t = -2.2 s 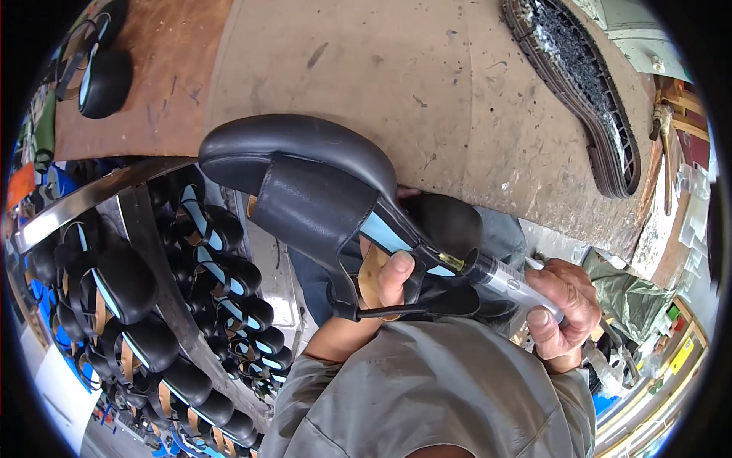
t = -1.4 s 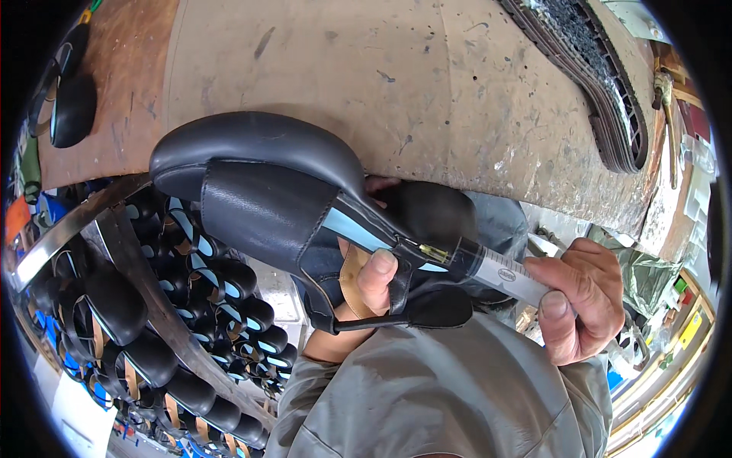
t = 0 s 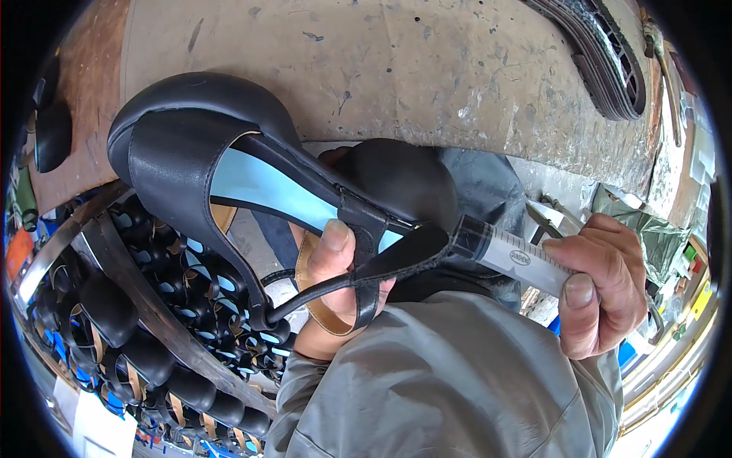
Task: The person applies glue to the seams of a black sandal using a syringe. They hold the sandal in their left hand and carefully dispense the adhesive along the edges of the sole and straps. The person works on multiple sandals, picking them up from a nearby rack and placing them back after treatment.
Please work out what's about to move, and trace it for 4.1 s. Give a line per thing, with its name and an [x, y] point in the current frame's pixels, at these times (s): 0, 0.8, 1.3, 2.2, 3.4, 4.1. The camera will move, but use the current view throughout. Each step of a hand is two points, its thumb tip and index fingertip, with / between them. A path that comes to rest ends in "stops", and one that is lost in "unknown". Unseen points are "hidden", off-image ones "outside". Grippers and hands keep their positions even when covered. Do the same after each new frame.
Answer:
black sandal with light blue insole: [292, 197] [294, 192] [294, 192] [298, 189] [312, 191] [394, 377]
clear plastic glue syringe: [512, 255] [520, 259] [525, 264] [526, 273] [507, 290] [600, 307]
left hand: [333, 240]/[351, 205] [313, 239]/[343, 203] [301, 234]/[330, 191] [296, 237]/[332, 194] [313, 242]/[351, 193] [394, 414]/[430, 312]
right hand: [564, 282]/[558, 240] [569, 280]/[567, 251] [572, 284]/[569, 257] [566, 292]/[566, 266] [540, 311]/[542, 288] [491, 393]/[543, 362]

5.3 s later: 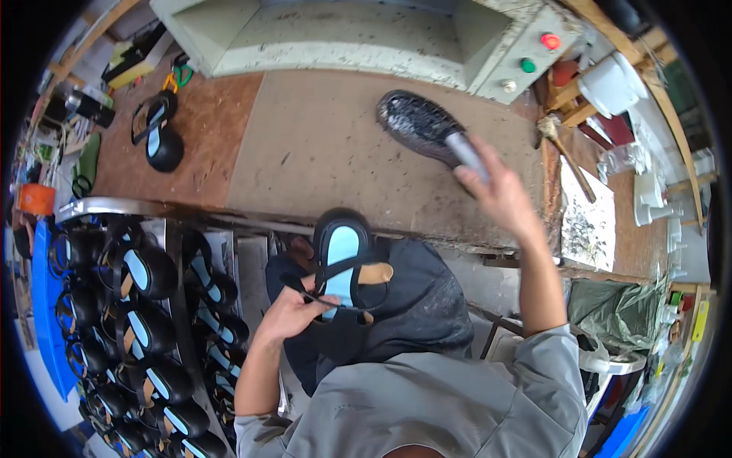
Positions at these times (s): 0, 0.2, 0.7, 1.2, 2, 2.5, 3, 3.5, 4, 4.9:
black sandal with light blue insole: [341, 281] [342, 275] [344, 270] [347, 271] [345, 268] [346, 279] [344, 271] [341, 270] [343, 279] [358, 280]
clear plastic glue syringe: [467, 156] [488, 155] [405, 226] [398, 226] [415, 241] [421, 249] [424, 256] [445, 246] [406, 201] [462, 208]
left hand: [340, 301]/[344, 279] [334, 288]/[335, 278] [323, 288]/[321, 280] [325, 292]/[320, 280] [342, 288]/[342, 278] [342, 308]/[341, 299] [345, 299]/[340, 283] [338, 298]/[342, 284] [338, 292]/[361, 287] [356, 304]/[365, 289]
right hand: [464, 172]/[468, 144] [490, 171]/[490, 144] [424, 230]/[417, 213] [419, 223]/[412, 213] [441, 239]/[440, 229] [448, 250]/[444, 238] [449, 257]/[446, 245] [465, 244]/[465, 237] [392, 257]/[418, 200] [446, 247]/[480, 203]

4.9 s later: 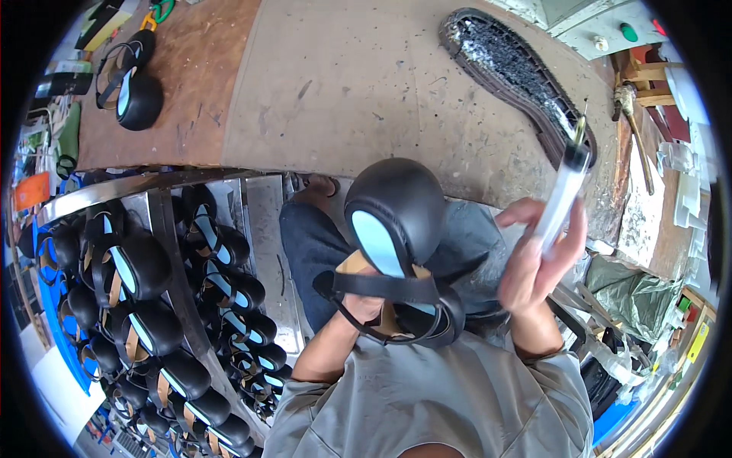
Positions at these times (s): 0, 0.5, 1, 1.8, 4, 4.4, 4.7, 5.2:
black sandal with light blue insole: [398, 252] [391, 314] [392, 298] [363, 288] [351, 239] stops
clear plastic glue syringe: [563, 197] [567, 91] [613, 128] [469, 220] [442, 252] [436, 249] [438, 254] [449, 264]
left hand: [396, 285]/[405, 261] [387, 340]/[399, 298] [387, 327]/[413, 299] [356, 310]/[390, 281] [351, 253]/[375, 236] [351, 261]/[365, 237] [345, 259]/[369, 229] [340, 260]/[372, 231]
right hand: [535, 248]/[585, 197] [561, 113]/[579, 80] [599, 164]/[603, 134] [389, 316]/[442, 254] [468, 276]/[458, 233] [467, 266]/[455, 231] [474, 269]/[462, 236] [489, 277]/[474, 248]

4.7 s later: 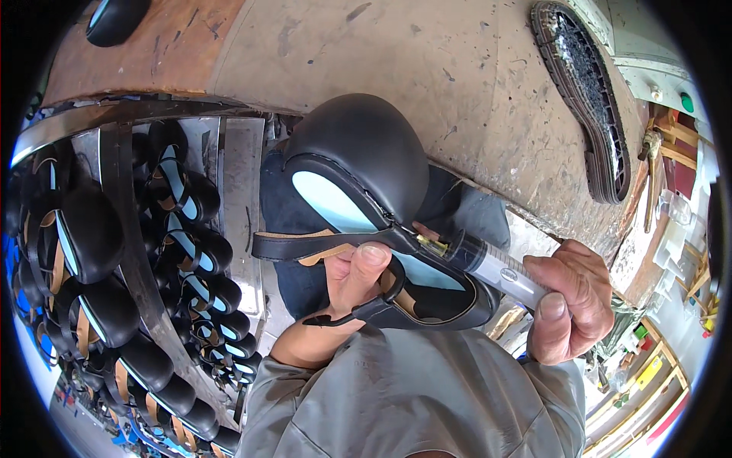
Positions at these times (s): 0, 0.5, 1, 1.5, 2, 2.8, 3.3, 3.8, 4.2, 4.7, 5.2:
black sandal with light blue insole: [380, 221] [379, 225] [381, 224] [378, 228] [377, 228] [372, 229] [380, 233] [381, 237] [425, 352] [426, 439] outside
clear plastic glue syringe: [504, 271] [506, 281] [508, 285] [516, 290] [520, 295] [528, 293] [579, 229] [586, 217] [642, 149] [661, 220] [575, 396]
left hand: [376, 252]/[404, 213] [369, 253]/[403, 213] [373, 248]/[406, 219] [369, 251]/[404, 222] [358, 255]/[400, 224] [345, 256]/[385, 220] [359, 242]/[397, 222] [357, 245]/[402, 233] [374, 372]/[437, 342] outside/[447, 409] outside/[464, 421]
right hand: [541, 298]/[540, 259] [544, 305]/[540, 271] [546, 307]/[542, 278] [557, 308]/[552, 282] [556, 312]/[554, 287] [568, 302]/[564, 285] [546, 332]/[592, 208] [542, 316]/[596, 216] [637, 165]/[654, 144] [628, 242]/[646, 216] [481, 435]/[536, 418]

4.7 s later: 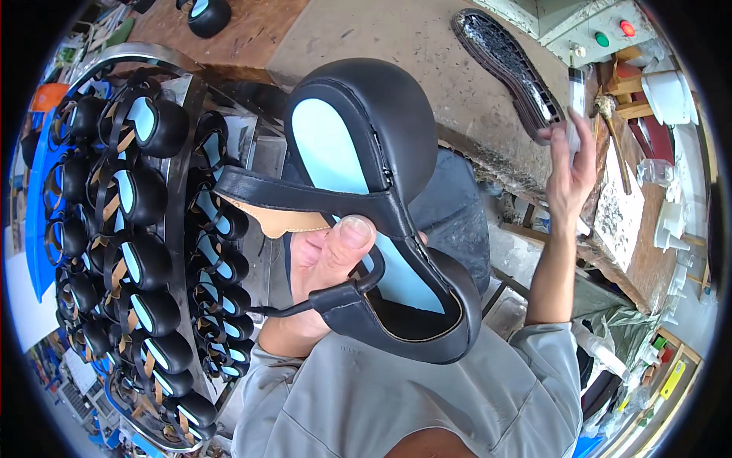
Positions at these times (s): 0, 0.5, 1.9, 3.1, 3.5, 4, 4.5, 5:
black sandal with light blue insole: [368, 212] [393, 236] [388, 215] [352, 124] [352, 123] [353, 129] [357, 139] [357, 145]
clear plastic glue syringe: [576, 103] [497, 151] [506, 151] [526, 104] [450, 88] [451, 88] [474, 100] [494, 118]
left hand: [360, 224]/[391, 204] [380, 251]/[410, 215] [310, 230]/[297, 146] [307, 128]/[296, 86] [308, 130]/[296, 87] [307, 130]/[292, 89] [303, 126]/[285, 89] [305, 119]/[280, 87]
right hand: [557, 132]/[566, 109] [442, 260]/[481, 197] [493, 217]/[513, 174] [547, 96]/[536, 84] [468, 84]/[459, 78] [469, 76]/[472, 80] [497, 89]/[499, 95] [518, 110]/[519, 116]

